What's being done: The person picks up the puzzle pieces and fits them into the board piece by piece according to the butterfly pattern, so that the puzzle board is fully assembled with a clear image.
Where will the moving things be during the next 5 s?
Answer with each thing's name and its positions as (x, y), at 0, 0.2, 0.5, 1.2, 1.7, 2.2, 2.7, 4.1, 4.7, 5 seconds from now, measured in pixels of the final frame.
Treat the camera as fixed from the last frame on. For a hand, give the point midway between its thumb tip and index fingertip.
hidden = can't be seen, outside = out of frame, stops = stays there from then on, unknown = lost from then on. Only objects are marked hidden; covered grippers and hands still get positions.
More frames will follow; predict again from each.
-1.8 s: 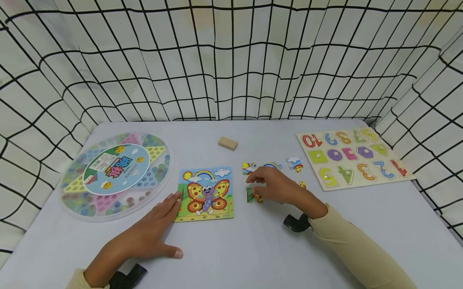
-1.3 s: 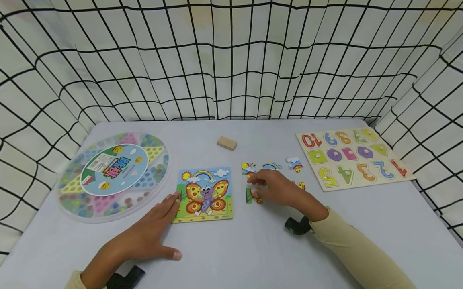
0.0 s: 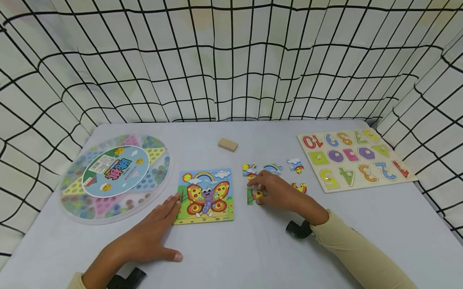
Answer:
green grass and wing puzzle piece: (254, 197) (254, 197) (254, 196) (246, 192) (233, 190) (216, 191) (206, 189) (185, 194) stops
right hand: (242, 194) (243, 192) (242, 193) (235, 188) (220, 186) (204, 187) (196, 184) (176, 189) stops

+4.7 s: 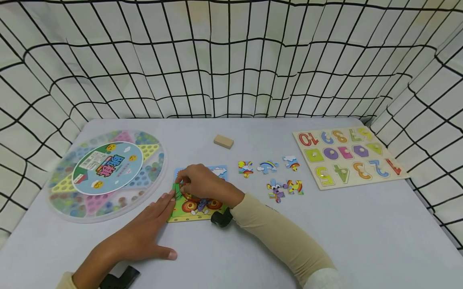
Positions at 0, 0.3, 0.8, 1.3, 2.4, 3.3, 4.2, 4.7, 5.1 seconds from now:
right hand: (171, 187) (172, 187) (174, 186) (193, 176) (249, 178) (264, 185) stops

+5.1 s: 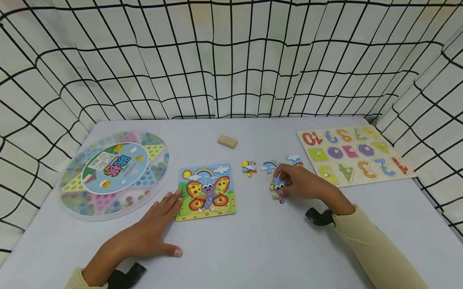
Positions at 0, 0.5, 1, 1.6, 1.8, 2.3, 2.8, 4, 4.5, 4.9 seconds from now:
purple butterfly face puzzle piece: (278, 190) (272, 193) (254, 197) (230, 198) (220, 193) (208, 186) stops
right hand: (268, 185) (261, 184) (243, 188) (218, 190) (211, 185) (198, 179) (195, 180) (194, 184) stops

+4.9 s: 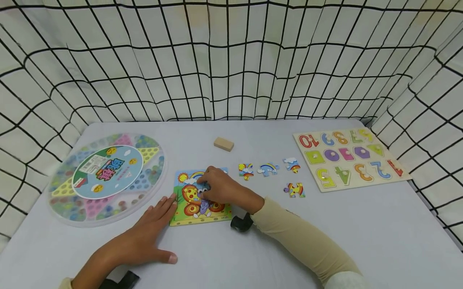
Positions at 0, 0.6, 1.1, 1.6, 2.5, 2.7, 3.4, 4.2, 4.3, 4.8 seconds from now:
yellow wing puzzle piece with purple tab: (295, 190) (295, 190) (295, 190) (295, 190) (295, 190) (295, 190) (294, 190) (293, 188) (292, 188) (280, 185)
right hand: (190, 189) (205, 178) (222, 174) (240, 173) (270, 173) (273, 176) (282, 185) (282, 185) (281, 185) (270, 180)

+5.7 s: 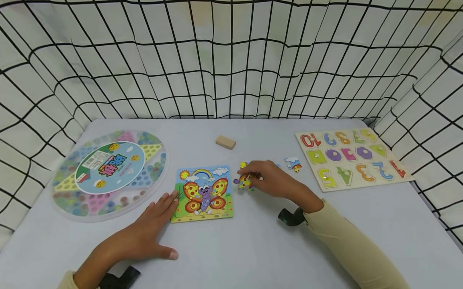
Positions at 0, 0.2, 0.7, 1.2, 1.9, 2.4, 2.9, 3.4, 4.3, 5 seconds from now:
yellow wing puzzle piece with purple tab: (245, 181) (239, 182) (221, 187) stops
right hand: (236, 176) (230, 176) (213, 179) (207, 180) (206, 185) (206, 186) (206, 186) (211, 178) (235, 166) (237, 165)

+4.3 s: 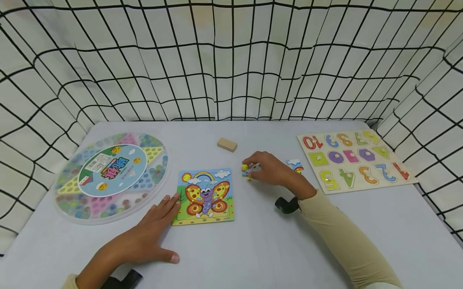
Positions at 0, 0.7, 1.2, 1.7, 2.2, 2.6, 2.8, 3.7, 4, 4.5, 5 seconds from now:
sun puzzle piece: (247, 170) (248, 172) (248, 172) (249, 172) (247, 174) (245, 175) (245, 176) (224, 171) (215, 172) (205, 175) (195, 176)
right hand: (236, 169) (238, 167) (239, 168) (239, 169) (236, 169) (234, 171) (233, 171) (213, 167) (204, 168) (195, 169) (185, 172)

